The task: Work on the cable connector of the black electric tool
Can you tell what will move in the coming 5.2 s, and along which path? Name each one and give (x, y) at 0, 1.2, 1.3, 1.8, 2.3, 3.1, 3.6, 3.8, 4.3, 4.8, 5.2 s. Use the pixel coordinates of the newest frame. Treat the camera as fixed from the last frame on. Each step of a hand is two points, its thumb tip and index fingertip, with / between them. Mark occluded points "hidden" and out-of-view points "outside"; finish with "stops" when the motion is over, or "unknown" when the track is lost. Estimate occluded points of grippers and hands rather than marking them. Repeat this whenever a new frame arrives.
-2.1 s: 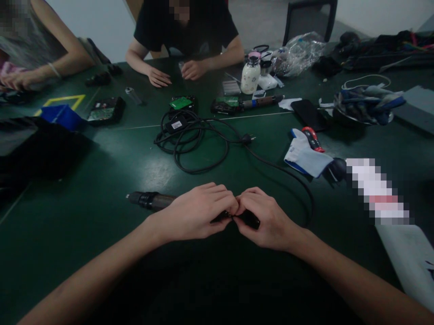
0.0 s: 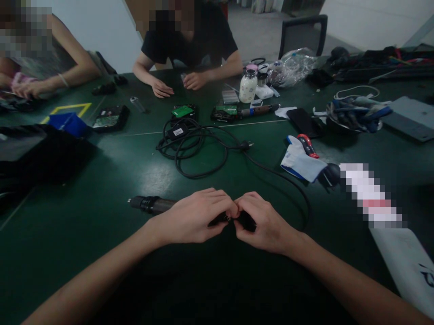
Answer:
left hand: (225, 224)/(232, 220) (227, 226)/(234, 217) (226, 225)/(234, 217) (227, 224)/(234, 218) (227, 224)/(235, 218) (227, 225)/(237, 216) (228, 226)/(237, 216) (228, 225)/(237, 216) (230, 224)/(239, 216) stops

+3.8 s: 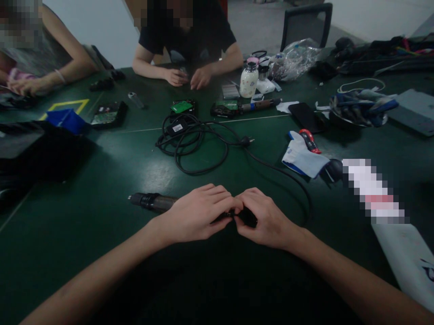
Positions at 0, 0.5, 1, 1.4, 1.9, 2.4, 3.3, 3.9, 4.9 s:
left hand: (229, 221)/(238, 212) (231, 220)/(240, 212) (227, 223)/(241, 214) (229, 222)/(243, 214) (230, 223)/(244, 213) stops

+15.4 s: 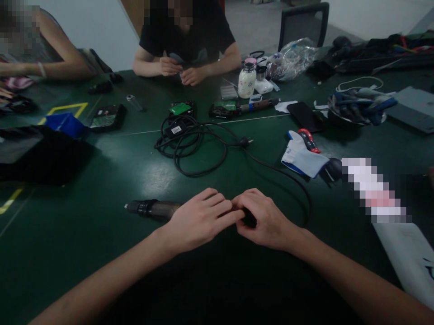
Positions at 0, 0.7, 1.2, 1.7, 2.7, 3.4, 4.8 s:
left hand: (227, 218)/(243, 212) (224, 221)/(244, 214) (231, 219)/(241, 212) (227, 221)/(243, 214) (227, 223)/(241, 213) (213, 221)/(231, 213) (215, 218)/(216, 206)
right hand: (239, 218)/(236, 216) (239, 218)/(238, 216) (238, 217)/(237, 216) (239, 218)/(239, 217) (239, 219)/(234, 214) (234, 224)/(228, 214) (241, 231)/(243, 236)

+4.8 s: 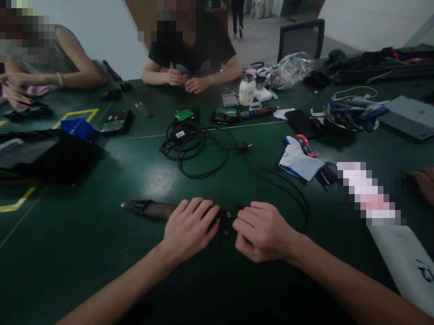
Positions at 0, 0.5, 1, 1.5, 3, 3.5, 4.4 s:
black corded electric screwdriver: (190, 216) (202, 214) (188, 215) (185, 215) (189, 212) (189, 213) (194, 212)
left hand: (215, 218)/(217, 206) (223, 224)/(229, 211) (217, 218)/(218, 211) (215, 216)/(219, 203) (216, 217)/(219, 208) (217, 218)/(220, 209) (220, 223)/(228, 213)
right hand: (239, 229)/(241, 234) (253, 228)/(248, 226) (237, 208)/(237, 208) (234, 202)/(234, 202) (230, 213)/(219, 211) (230, 215)/(225, 216) (235, 217)/(228, 204)

